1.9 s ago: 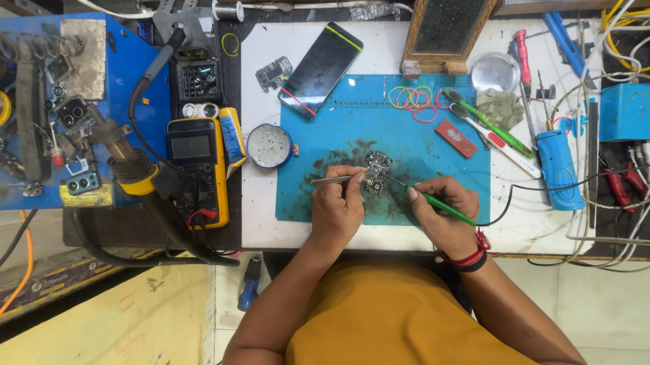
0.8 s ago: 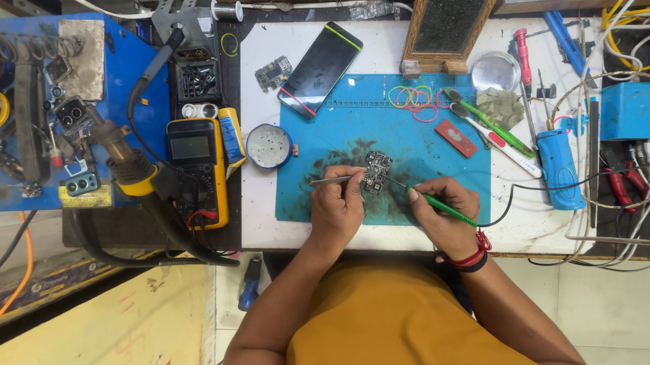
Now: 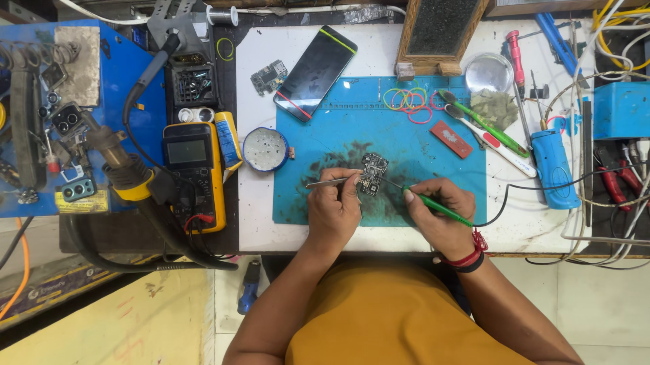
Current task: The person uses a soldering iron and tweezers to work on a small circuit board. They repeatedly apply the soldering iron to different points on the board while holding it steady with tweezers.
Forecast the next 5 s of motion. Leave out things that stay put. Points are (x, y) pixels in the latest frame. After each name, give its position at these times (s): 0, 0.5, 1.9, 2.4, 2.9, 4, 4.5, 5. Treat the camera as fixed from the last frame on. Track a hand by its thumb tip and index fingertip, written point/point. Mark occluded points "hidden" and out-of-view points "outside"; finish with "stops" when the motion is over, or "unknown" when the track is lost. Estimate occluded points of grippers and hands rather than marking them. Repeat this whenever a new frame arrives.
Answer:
small black circuit board: (372, 173) (372, 173) (372, 176) (370, 187) (370, 179) stops
green soldering iron: (426, 201) (425, 201) (430, 192) (402, 187) (418, 183) (425, 204) stops
metal tweezers: (335, 181) (335, 181) (331, 181) (315, 201) (322, 182) (335, 183) stops
left hand: (357, 176)/(354, 174) (357, 175)/(353, 174) (353, 177)/(351, 175) (335, 194)/(330, 188) (346, 179)/(342, 177) (356, 178)/(351, 178) stops
right hand: (409, 194)/(415, 191) (409, 195)/(414, 192) (413, 188)/(414, 169) (379, 199)/(387, 168) (405, 185)/(421, 159) (410, 197)/(415, 195) stops

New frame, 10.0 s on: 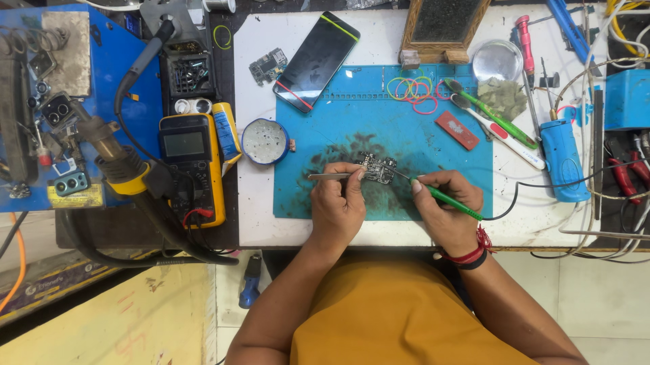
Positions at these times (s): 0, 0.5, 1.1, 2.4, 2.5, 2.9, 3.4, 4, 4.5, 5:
green soldering iron: (436, 193) (437, 194) (415, 185) (444, 202) (444, 202) stops
metal tweezers: (338, 175) (338, 176) (327, 191) (343, 185) stops
left hand: (362, 171)/(355, 171) (362, 170)/(355, 170) (350, 187)/(344, 180) (367, 182)/(362, 182) stops
right hand: (417, 184)/(421, 181) (418, 184)/(423, 180) (400, 194)/(403, 168) (427, 194)/(431, 192) (426, 195)/(430, 193) (425, 194)/(429, 193) stops

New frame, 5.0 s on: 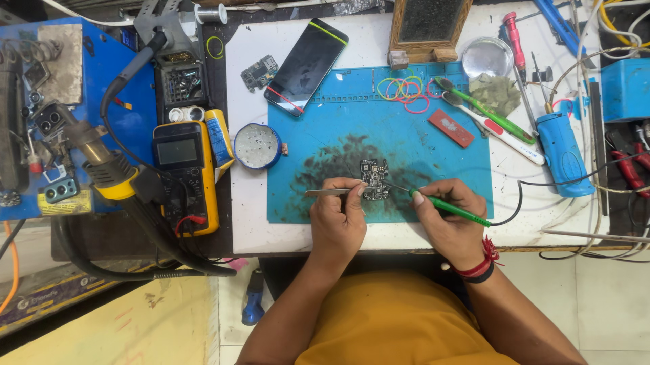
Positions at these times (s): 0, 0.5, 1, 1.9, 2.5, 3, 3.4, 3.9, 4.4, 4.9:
small black circuit board: (374, 178) (374, 179) (375, 181) (369, 186) stops
green soldering iron: (437, 203) (437, 202) (440, 198) (392, 193) (393, 192) (391, 185) (420, 205) (432, 214) stops
metal tweezers: (336, 191) (337, 191) (326, 197) (217, 163) (220, 161) (284, 180) (319, 193) (327, 193) stops
left hand: (362, 187)/(356, 186) (363, 186)/(356, 186) (353, 192)/(350, 186) (241, 147)/(235, 144) (244, 146)/(241, 144) (302, 172)/(298, 171) (346, 187)/(343, 186) (351, 186)/(346, 186) stops
right hand: (419, 195)/(423, 192) (419, 195)/(424, 192) (422, 193)/(416, 179) (362, 212)/(375, 176) (364, 211)/(377, 177) (360, 214)/(378, 169) (413, 206)/(417, 188) (416, 205)/(422, 203) stops

